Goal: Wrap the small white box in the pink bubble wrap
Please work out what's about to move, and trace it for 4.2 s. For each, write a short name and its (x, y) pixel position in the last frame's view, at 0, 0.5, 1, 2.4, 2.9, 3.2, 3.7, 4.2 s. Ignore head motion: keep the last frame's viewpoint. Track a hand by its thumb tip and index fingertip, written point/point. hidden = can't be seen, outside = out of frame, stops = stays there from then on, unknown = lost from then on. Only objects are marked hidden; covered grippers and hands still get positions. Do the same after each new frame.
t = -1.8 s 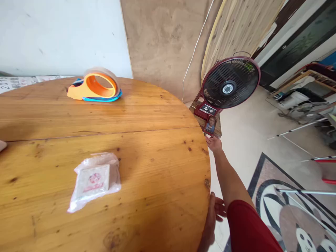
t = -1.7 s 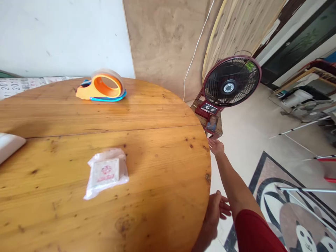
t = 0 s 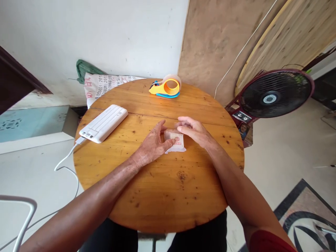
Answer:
pink bubble wrap: (175, 141) (171, 145) stops
left hand: (178, 140)/(165, 121) (176, 143)/(167, 121) (175, 143)/(167, 121) (175, 142)/(175, 134) (172, 143)/(174, 136) stops
right hand: (177, 129)/(176, 120) (172, 130)/(171, 129) (176, 129)/(173, 130) (174, 137)/(172, 144) (177, 140)/(174, 144) (181, 135)/(174, 138) (177, 142)/(173, 147) (182, 130)/(180, 134)

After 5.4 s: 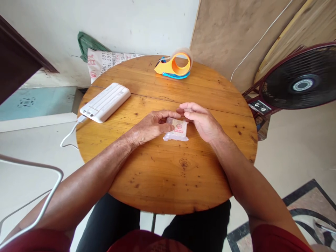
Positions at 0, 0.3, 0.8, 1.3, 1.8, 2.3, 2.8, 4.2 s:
pink bubble wrap: (177, 130) (175, 130) (175, 130) (175, 130) (175, 130) (174, 130) (176, 130) (173, 140)
left hand: (176, 128)/(182, 118) (170, 121)/(175, 113) (168, 119)/(169, 116) (169, 120)/(169, 118) (170, 121)/(170, 119) (170, 121)/(171, 119) (179, 128)/(176, 112) (182, 133)/(178, 128)
right hand: (184, 114)/(180, 107) (186, 114)/(183, 112) (186, 115)/(185, 116) (178, 129)/(179, 123) (182, 121)/(179, 125) (179, 122)/(178, 130) (187, 111)/(183, 116) (196, 106)/(199, 116)

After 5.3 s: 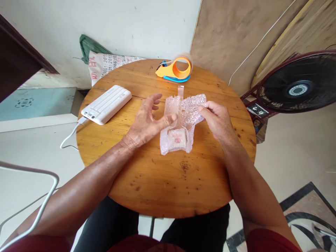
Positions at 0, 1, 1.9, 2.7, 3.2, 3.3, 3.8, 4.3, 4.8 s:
pink bubble wrap: (180, 126) (177, 126) (182, 127) (173, 139) (170, 140) (170, 140) (170, 140) (164, 140) (170, 141)
small white box with red logo: (177, 138) (177, 138) (177, 138) (177, 138) (177, 138) (177, 138) (177, 138) (177, 137) (218, 140)
left hand: (173, 116)/(162, 97) (156, 116)/(158, 103) (174, 139)/(174, 138) (168, 185)/(171, 193) (186, 172)/(182, 169) (188, 173)/(185, 169) (188, 177)/(197, 161) stops
right hand: (199, 108)/(202, 115) (205, 119)/(206, 119) (206, 117)/(204, 108) (207, 116)/(203, 107) (206, 116)/(203, 107) (205, 116)/(203, 107) (205, 117)/(204, 109) (179, 151)/(168, 132) (223, 152)/(223, 129)

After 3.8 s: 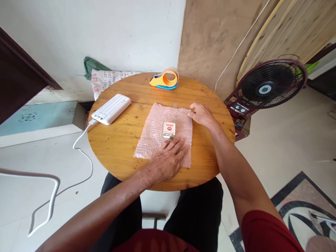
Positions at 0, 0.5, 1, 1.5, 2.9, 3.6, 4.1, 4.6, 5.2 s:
pink bubble wrap: (165, 134) (159, 134) (164, 134) (162, 132) (166, 128) (166, 128) (165, 127) (167, 129) (160, 128)
small white box with red logo: (169, 130) (169, 129) (201, 129) (209, 137) stops
left hand: (180, 161)/(187, 148) (182, 160)/(187, 148) (181, 160)/(188, 148) (184, 158)/(185, 149) (161, 138)/(164, 126) (169, 148)/(170, 132) (169, 149)/(172, 131) (169, 150)/(172, 134) (169, 150)/(172, 135)
right hand: (191, 114)/(190, 109) (170, 137)/(161, 123) (203, 136)/(201, 119) (181, 143)/(169, 139) (176, 134)/(178, 124) (177, 134)/(178, 124) (176, 133)/(179, 124) (180, 135)/(179, 124) (204, 140)/(207, 124)

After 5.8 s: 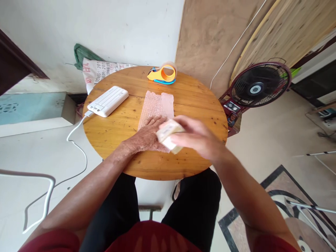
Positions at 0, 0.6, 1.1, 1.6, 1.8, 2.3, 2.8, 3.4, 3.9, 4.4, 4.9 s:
pink bubble wrap: (156, 119) (161, 121) (163, 121) (162, 120) (163, 123) (163, 122) (163, 123) (162, 122) (162, 123) stops
small white box with red logo: (171, 135) (170, 120) (172, 126) (169, 125) (168, 126) (167, 126) (168, 125) stops
left hand: (168, 145)/(170, 128) (167, 141)/(174, 126) (161, 138)/(164, 117) (161, 139)/(164, 117) (162, 139)/(164, 116) (162, 138)/(164, 116) (158, 134)/(165, 114) (157, 135)/(166, 115) (157, 135)/(165, 114) (155, 156)/(164, 139) (161, 143)/(162, 144)
right hand: (168, 139)/(164, 133) (168, 115)/(167, 119) (169, 135)/(169, 120) (170, 133)/(168, 119) (170, 133)/(168, 118) (170, 133)/(167, 120) (170, 132)/(167, 119) (170, 130)/(168, 116) (170, 131)/(168, 115) (172, 130)/(170, 114) (174, 129)/(170, 114)

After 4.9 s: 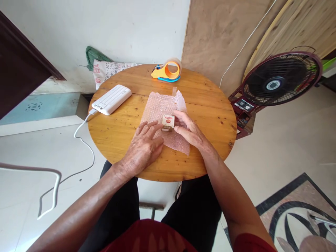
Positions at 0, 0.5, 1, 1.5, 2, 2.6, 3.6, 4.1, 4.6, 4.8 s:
pink bubble wrap: (165, 122) (167, 112) (167, 114) (165, 114) stops
left hand: (160, 143)/(161, 144) (167, 120)/(164, 121) (172, 120)/(166, 122) (175, 122)/(164, 124) (171, 123)/(163, 124) (173, 124)/(163, 123) (172, 126)/(167, 119) (170, 125)/(168, 120) stops
right hand: (175, 128)/(171, 113) (175, 125)/(177, 113) (177, 121)/(178, 121) (176, 121)/(178, 123) (175, 121)/(177, 123) (176, 121)/(178, 123) (176, 121)/(177, 122) (175, 121)/(177, 119) stops

